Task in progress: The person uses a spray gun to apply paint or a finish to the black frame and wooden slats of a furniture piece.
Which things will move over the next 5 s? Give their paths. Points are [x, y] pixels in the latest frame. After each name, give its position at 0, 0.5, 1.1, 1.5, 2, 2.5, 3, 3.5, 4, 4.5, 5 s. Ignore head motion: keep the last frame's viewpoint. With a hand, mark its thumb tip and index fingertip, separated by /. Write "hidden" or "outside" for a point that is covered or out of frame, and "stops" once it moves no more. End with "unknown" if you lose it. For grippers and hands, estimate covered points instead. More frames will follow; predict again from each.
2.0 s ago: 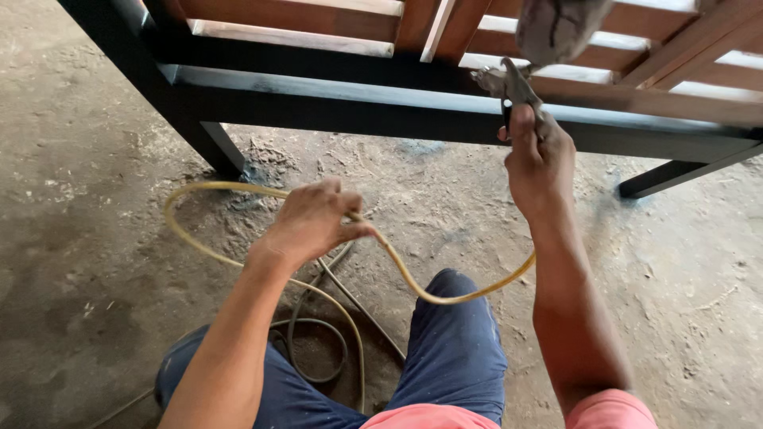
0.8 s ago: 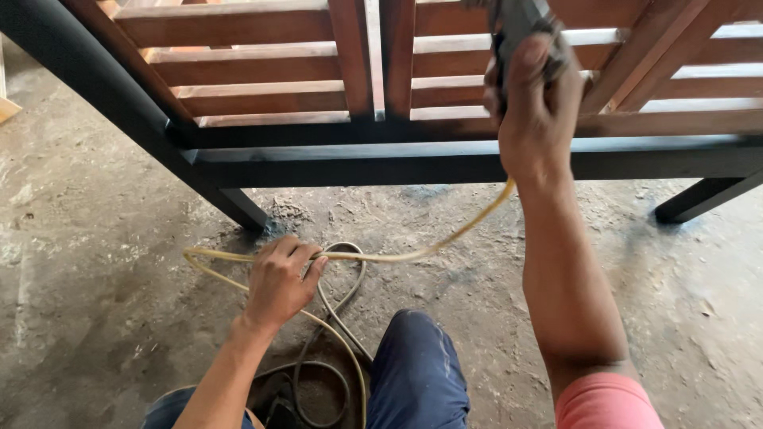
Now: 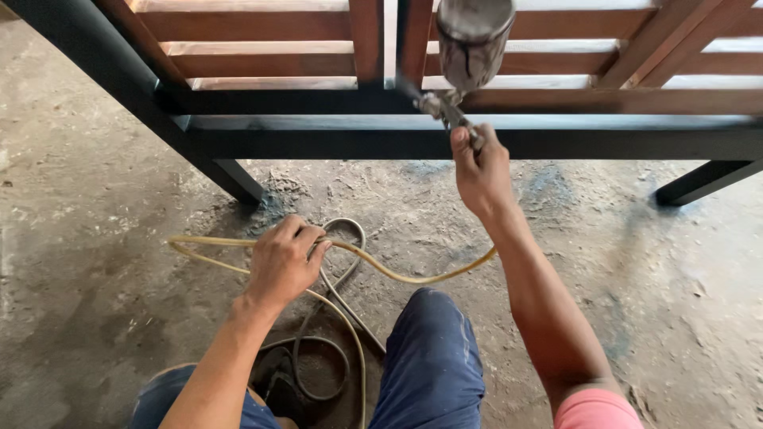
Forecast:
metal spray gun with paint cup: [453, 98] outside outside outside [224, 55] [211, 41] [192, 11] [236, 106] outside [242, 69] [262, 100]
long yellow air hose: [339, 243] [329, 233] [288, 224] [277, 226] [288, 232] [290, 221] [292, 216] [291, 227] [284, 209] [289, 223] [291, 237]
left hand: [331, 246]/[323, 237] [319, 235]/[310, 231] [275, 225]/[266, 222] [265, 228]/[258, 225] [268, 231]/[268, 233] [269, 221]/[272, 220] [268, 216]/[270, 218] [263, 220]/[268, 218] [266, 213]/[264, 216] [271, 217]/[267, 213] [272, 223]/[270, 221]
right hand: [459, 127]/[463, 152] [522, 41]/[503, 51] [445, 61]/[421, 55] [259, 25]/[261, 14] [230, 86]/[260, 87] [228, 67]/[250, 77] [208, 40]/[226, 45] [245, 132]/[278, 132] outside [249, 97]/[283, 105] [271, 130]/[292, 141]

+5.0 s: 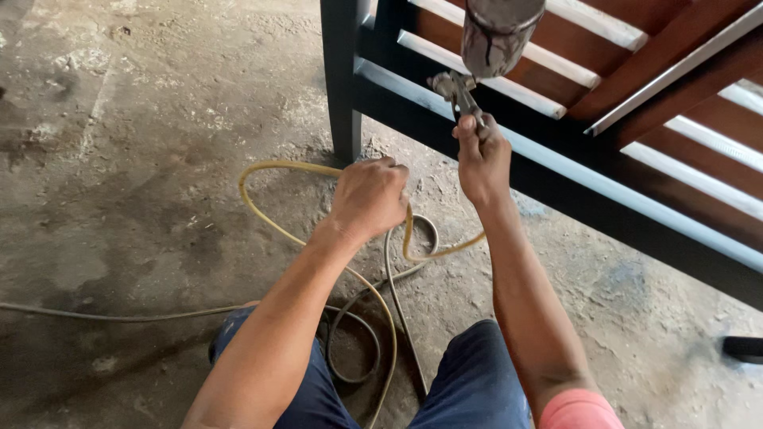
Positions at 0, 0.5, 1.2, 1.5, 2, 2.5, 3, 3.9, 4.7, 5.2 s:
metal spray gun with paint cup: [467, 83] [495, 76] [436, 182] [430, 188] [516, 131] [522, 118] [557, 83] [588, 63] [648, 39] [551, 102]
long yellow air hose: [409, 217] [403, 220] [421, 282] [427, 293] [375, 243] [397, 253] [404, 223] [405, 210] [407, 209] [404, 221]
left hand: [398, 195]/[397, 193] [389, 196]/[387, 200] [457, 244]/[457, 233] [452, 259]/[465, 229] [396, 204]/[359, 214] [387, 254]/[393, 242] [394, 211]/[391, 203] [394, 204]/[390, 194] [399, 205]/[394, 194] [398, 216]/[393, 203]
right hand: [463, 115]/[463, 131] [490, 112]/[478, 126] [437, 247]/[438, 226] [433, 262]/[428, 227] [519, 174]/[496, 156] [527, 155]/[497, 151] [569, 125]/[532, 118] [604, 106]/[556, 88] [668, 80]/[585, 82] [551, 159]/[527, 162]

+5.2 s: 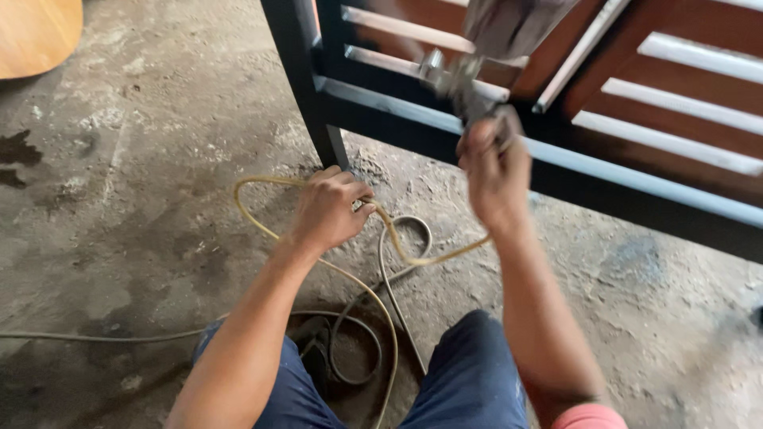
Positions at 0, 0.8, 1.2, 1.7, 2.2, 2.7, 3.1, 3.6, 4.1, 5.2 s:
metal spray gun with paint cup: [475, 74] [541, 198] [540, 181] [572, 90] [514, 69] [478, 133] [514, 19] [437, 146] [309, 98] [412, 158]
long yellow air hose: [381, 212] [392, 266] [391, 237] [378, 230] [364, 237] [366, 241] [366, 229] [366, 237] [386, 245] [368, 246]
left hand: [375, 209]/[369, 197] [387, 256]/[382, 251] [381, 225]/[377, 219] [368, 227]/[369, 217] [360, 233]/[362, 222] [363, 231]/[362, 223] [359, 223]/[359, 214] [365, 226]/[366, 213] [384, 235]/[384, 223] [372, 220]/[371, 220]
right hand: [482, 126]/[471, 135] [528, 247]/[513, 232] [511, 219]/[503, 219] [520, 141]/[537, 163] [460, 124]/[493, 170] [436, 165]/[464, 208] [471, 42]/[510, 94] [407, 174]/[427, 209] [280, 121]/[324, 148] [387, 193]/[405, 200]

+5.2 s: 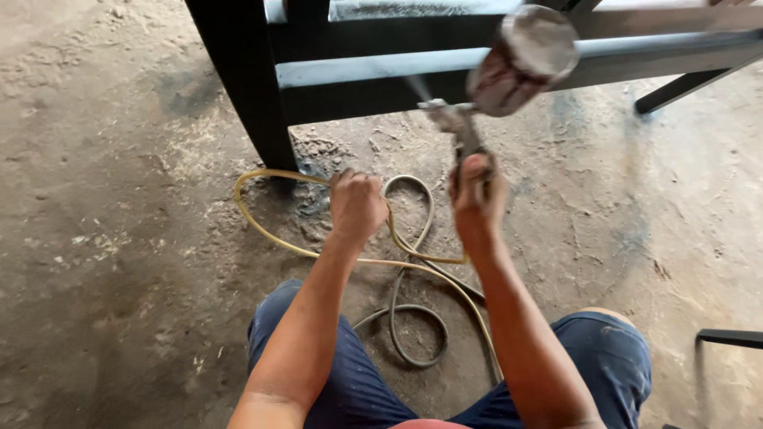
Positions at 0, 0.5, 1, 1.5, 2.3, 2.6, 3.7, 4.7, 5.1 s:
metal spray gun with paint cup: [471, 114] [491, 99] [596, 34] [468, 39] [556, 81] [588, 64] outside [634, 90] [574, 107]
long yellow air hose: [391, 219] [396, 208] [411, 206] [418, 206] [420, 213] [419, 215] [427, 216] [405, 197] [401, 198]
left hand: [376, 193]/[376, 194] [380, 192]/[377, 190] [403, 197]/[390, 191] [407, 198]/[397, 191] [411, 206]/[401, 200] [408, 208]/[399, 200] [416, 216]/[407, 214] [392, 194]/[386, 190] [389, 188]/[382, 184]
right hand: [475, 157]/[461, 156] [485, 148]/[480, 153] [618, 51]/[583, 88] [502, 60]/[465, 101] [543, 127]/[533, 143] [565, 115]/[561, 131] outside [638, 139]/[579, 137] [581, 142]/[552, 151]

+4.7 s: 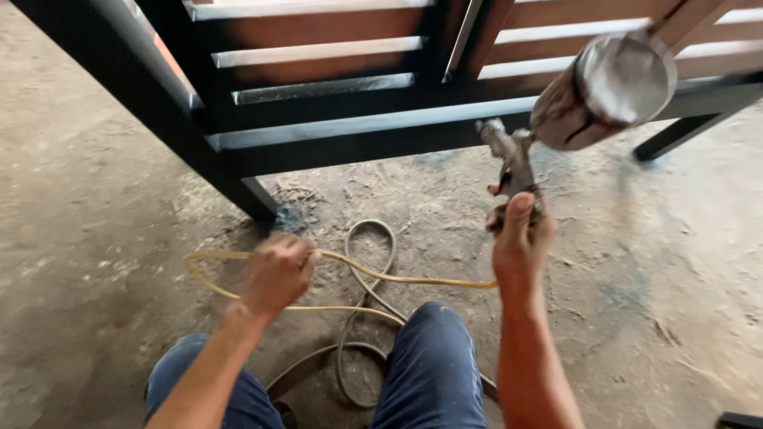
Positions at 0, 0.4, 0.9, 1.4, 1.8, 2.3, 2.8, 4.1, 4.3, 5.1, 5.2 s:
metal spray gun with paint cup: [525, 145] [491, 164] [628, 12] [462, 165] [691, 51] [349, 221] [304, 249] [554, 45] [482, 145] [295, 165] [309, 162]
long yellow air hose: [334, 255] [319, 257] [333, 256] [327, 277] [339, 259] [307, 322] [285, 344] [317, 255] [308, 255] [269, 263] [270, 257]
left hand: [319, 253]/[314, 249] [305, 248]/[298, 244] [321, 259]/[314, 258] [312, 270]/[310, 260] [327, 253]/[315, 251] [336, 274]/[342, 247] [307, 298]/[310, 285] [302, 257]/[300, 243] [292, 251]/[285, 242] [253, 241]/[243, 252] [259, 241]/[248, 244]
right hand: [522, 198]/[493, 195] [494, 200]/[485, 209] [627, 84]/[594, 87] [457, 211]/[476, 224] [619, 150]/[591, 164] [361, 267]/[362, 253] [326, 297]/[329, 273] [555, 99]/[571, 76] [473, 186]/[481, 201] [303, 210]/[310, 212] [314, 206]/[320, 208]

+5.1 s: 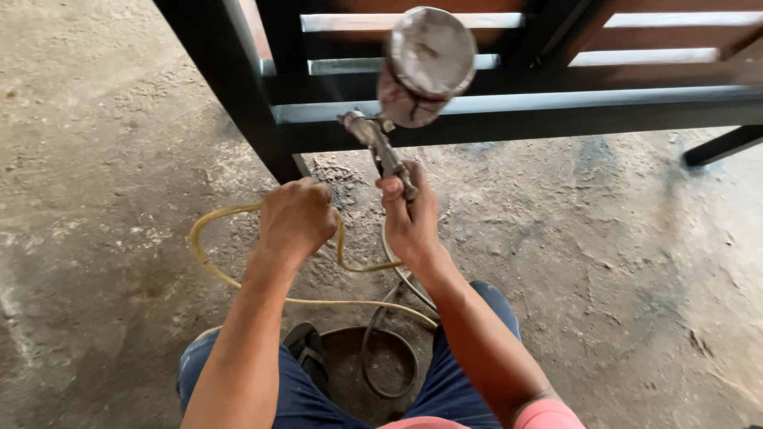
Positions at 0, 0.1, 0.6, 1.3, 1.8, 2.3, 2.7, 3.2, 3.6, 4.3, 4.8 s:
metal spray gun with paint cup: [384, 129] [395, 126] [544, 104] [416, 77] [575, 32] [411, 17] [408, 20] [544, 14] [501, 34] [419, 100] [523, 85]
long yellow air hose: [341, 229] [345, 223] [359, 215] [354, 217] [371, 214] [374, 214] [373, 217] [380, 218] [373, 220] [343, 223] [342, 217]
left hand: [326, 207]/[317, 216] [334, 206]/[323, 209] [346, 204]/[335, 206] [331, 204]/[324, 217] [357, 207]/[342, 212] [351, 202]/[346, 208] [350, 203]/[344, 214] [362, 207]/[353, 208] [358, 207]/[344, 216] [312, 208]/[311, 219] [326, 211]/[317, 215]
right hand: [393, 177]/[393, 178] [400, 172]/[400, 175] [523, 141]/[514, 146] [424, 127]/[421, 130] [570, 56]/[558, 81] [427, 20]/[429, 71] [417, 34]/[414, 62] [553, 23]/[544, 78] [514, 60]/[497, 87] [406, 161]/[404, 153] [493, 131]/[488, 128]

